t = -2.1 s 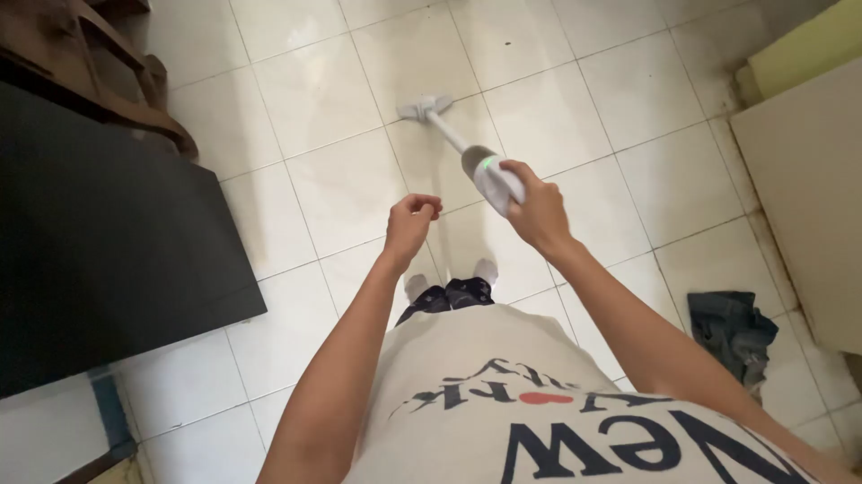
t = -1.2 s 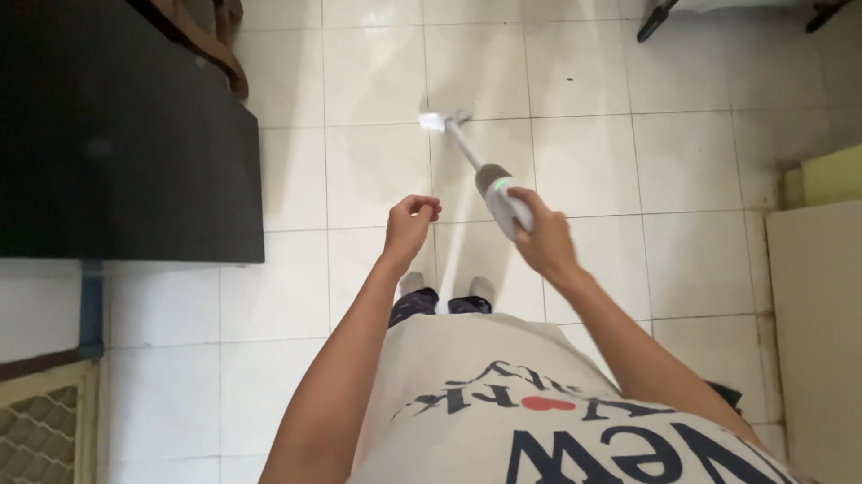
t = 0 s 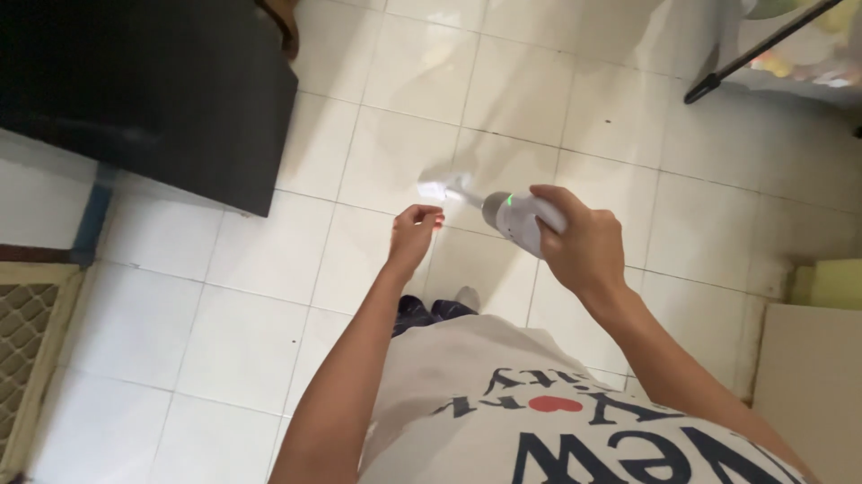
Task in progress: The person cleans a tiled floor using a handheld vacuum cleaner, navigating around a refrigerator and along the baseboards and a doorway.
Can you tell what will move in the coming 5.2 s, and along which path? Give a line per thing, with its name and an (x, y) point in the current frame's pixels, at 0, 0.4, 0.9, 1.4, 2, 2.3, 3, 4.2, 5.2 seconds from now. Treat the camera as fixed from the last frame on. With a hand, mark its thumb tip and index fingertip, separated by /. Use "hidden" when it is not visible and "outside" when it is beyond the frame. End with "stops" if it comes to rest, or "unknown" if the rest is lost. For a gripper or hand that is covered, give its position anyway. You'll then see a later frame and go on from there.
white handheld stick vacuum cleaner: (500, 210) (486, 166) (489, 192) (468, 177) (437, 160) (449, 173) (424, 142) (385, 217) (394, 246)
left hand: (433, 215)/(440, 212) (433, 219)/(442, 216) (432, 217)/(440, 214) (426, 214)/(433, 210) (413, 219)/(422, 218) (407, 219)/(416, 216) (397, 220)/(407, 217) (378, 255)/(386, 246) (373, 273)/(380, 261)
right hand: (541, 219)/(532, 190) (499, 218)/(509, 214) (524, 210)/(534, 211) (496, 203)/(508, 203) (460, 198)/(475, 190) (477, 211)/(487, 210) (451, 177)/(466, 173) (433, 243)/(440, 231) (437, 250)/(453, 235)

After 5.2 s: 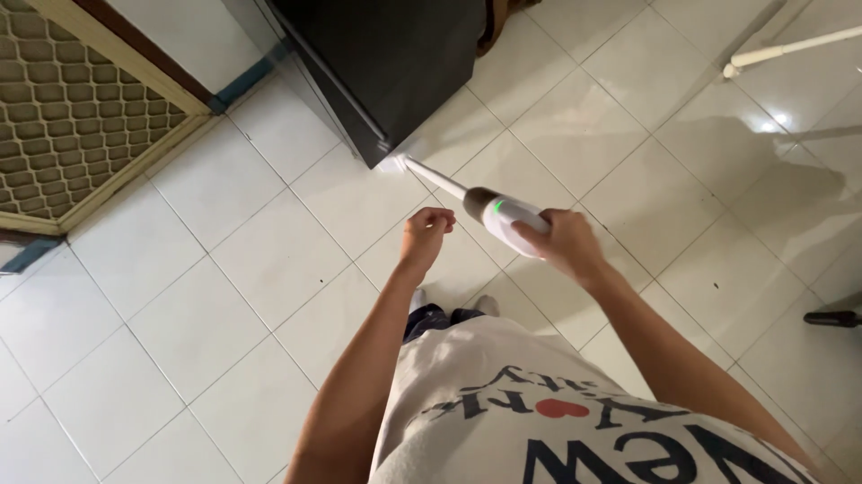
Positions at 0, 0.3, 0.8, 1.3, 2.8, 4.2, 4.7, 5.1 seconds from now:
white handheld stick vacuum cleaner: (481, 203) (501, 235) (497, 169) (512, 233) (544, 148) (502, 254) (459, 203) (483, 243)
left hand: (441, 220)/(452, 216) (442, 214)/(452, 212) (444, 208)/(454, 206) (449, 208)/(458, 206) (482, 208)/(491, 208) (421, 226)/(430, 220) (415, 234)/(424, 229) (407, 234)/(416, 229)
right hand: (515, 227)/(531, 229) (525, 240)/(529, 209) (516, 207)/(533, 193) (544, 247)/(548, 248) (547, 180)/(554, 183) (563, 253)/(544, 221) (488, 241)/(481, 211) (535, 243)/(521, 215)

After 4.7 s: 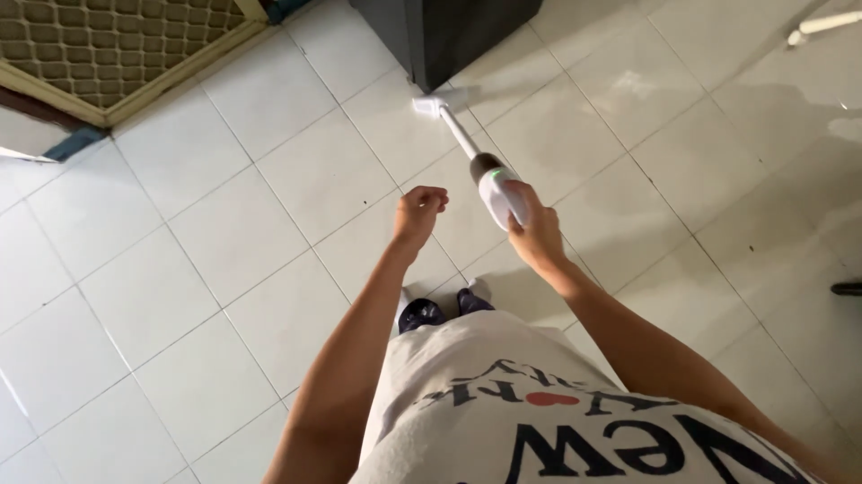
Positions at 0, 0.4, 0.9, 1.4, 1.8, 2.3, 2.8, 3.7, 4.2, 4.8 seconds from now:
white handheld stick vacuum cleaner: (486, 169) (509, 209) (460, 153) (478, 201) (456, 160) (502, 173) (517, 135) (495, 106) (516, 96) (533, 96)
left hand: (435, 199)/(445, 195) (427, 197)/(436, 194) (426, 200)/(434, 197) (422, 196)/(435, 193) (420, 193)/(435, 193) (422, 190)/(436, 188) (434, 190)/(444, 181) (424, 176)/(431, 169) (446, 153)/(455, 143) (449, 135)/(458, 129)
right hand: (510, 212)/(508, 181) (565, 216)/(554, 184) (485, 198)/(483, 165) (532, 208)/(528, 175) (493, 200)/(506, 172) (547, 174)/(563, 138) (559, 152)/(568, 152) (536, 124)/(541, 129) (549, 103)/(565, 115) (569, 102)/(594, 112)

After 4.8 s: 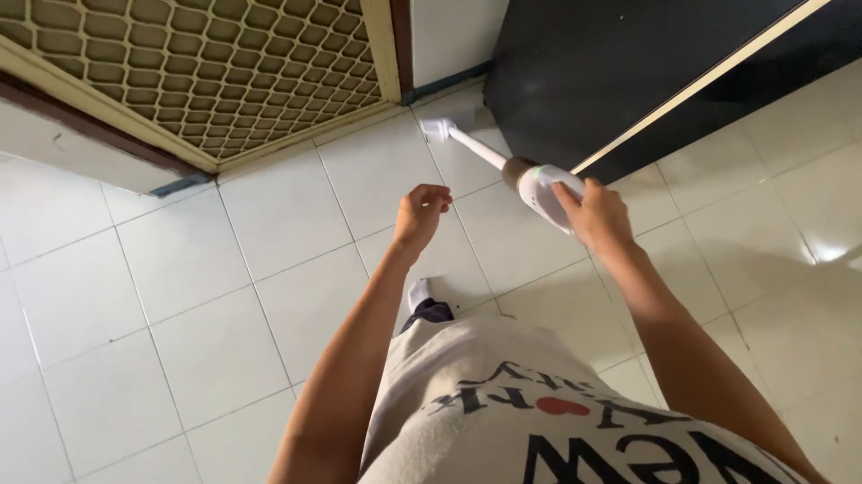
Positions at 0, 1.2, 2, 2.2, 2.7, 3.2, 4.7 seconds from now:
white handheld stick vacuum cleaner: (520, 173) (542, 206) (535, 228) (514, 199) (506, 237) (563, 215) (732, 189)
left hand: (438, 199)/(448, 193) (466, 186)/(479, 187) (457, 187)/(470, 186) (456, 196)/(468, 194) (428, 210)/(438, 207) (477, 196)/(488, 197) (656, 160)/(656, 166)
right hand: (552, 184)/(577, 194) (575, 210)/(593, 195) (602, 234)/(589, 196) (561, 221)/(553, 186) (555, 248)/(546, 215) (586, 252)/(592, 225) (721, 226)/(747, 234)

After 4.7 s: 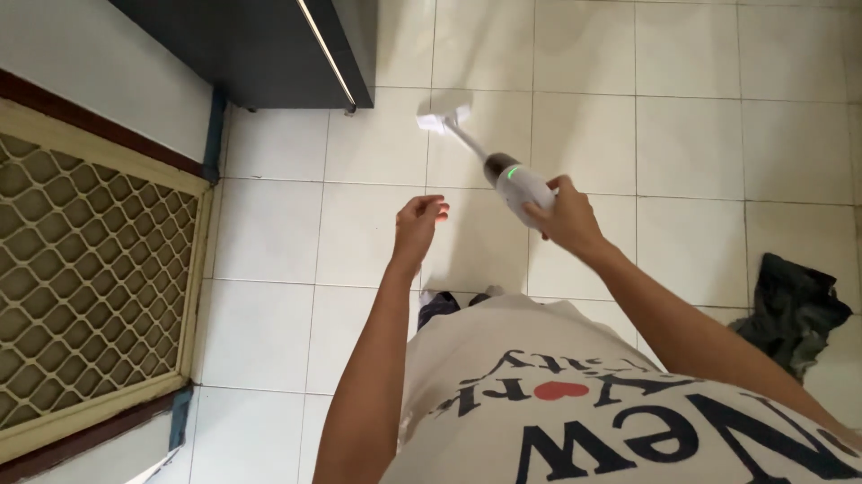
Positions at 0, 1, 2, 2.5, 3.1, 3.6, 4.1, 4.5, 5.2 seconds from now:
white handheld stick vacuum cleaner: (501, 169) (509, 61) (536, 54) (527, 61) (565, 44) (548, 32) (549, 48) (559, 40) (577, 92)
left hand: (437, 205)/(442, 199) (466, 123)/(474, 126) (424, 41)/(435, 47) (444, 38)/(454, 45) (457, 35)/(467, 42) (460, 32)/(469, 38) (448, 36)/(459, 43) (475, 44)/(484, 53) (532, 60)/(535, 71)
right hand: (527, 205)/(545, 183) (541, 74)/(543, 103) (525, 92)/(533, 110) (551, 74)/(556, 99) (574, 75)/(576, 96) (555, 51)/(560, 83) (567, 78)/(611, 77) (574, 45)/(614, 52) (597, 113)/(595, 137)

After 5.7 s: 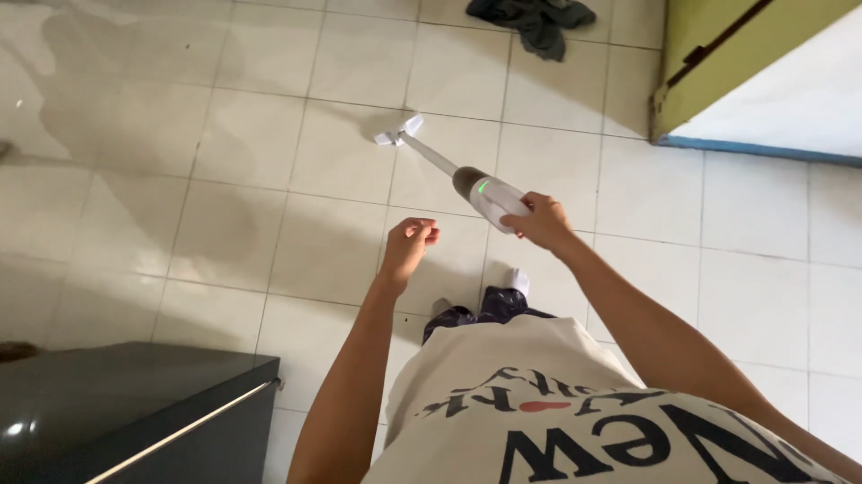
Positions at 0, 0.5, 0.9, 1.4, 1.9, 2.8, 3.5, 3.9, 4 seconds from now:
white handheld stick vacuum cleaner: (470, 183) (500, 193) (480, 141) (509, 159) (512, 142) (515, 156) (497, 103) (474, 120) (454, 126)
left hand: (428, 225)/(435, 226) (453, 189)/(463, 189) (441, 201)/(442, 190) (442, 180)/(439, 168) (427, 186)/(427, 181) (445, 186)/(449, 183) (442, 171)/(445, 174) (395, 143)/(400, 142) (374, 138)/(382, 135)
right hand: (504, 222)/(515, 212) (533, 222)/(545, 211) (520, 171)/(525, 152) (540, 177)/(551, 173) (558, 174)/(581, 139) (540, 193)/(542, 195) (516, 136)/(520, 140) (506, 141)/(516, 155) (490, 134)/(503, 145)

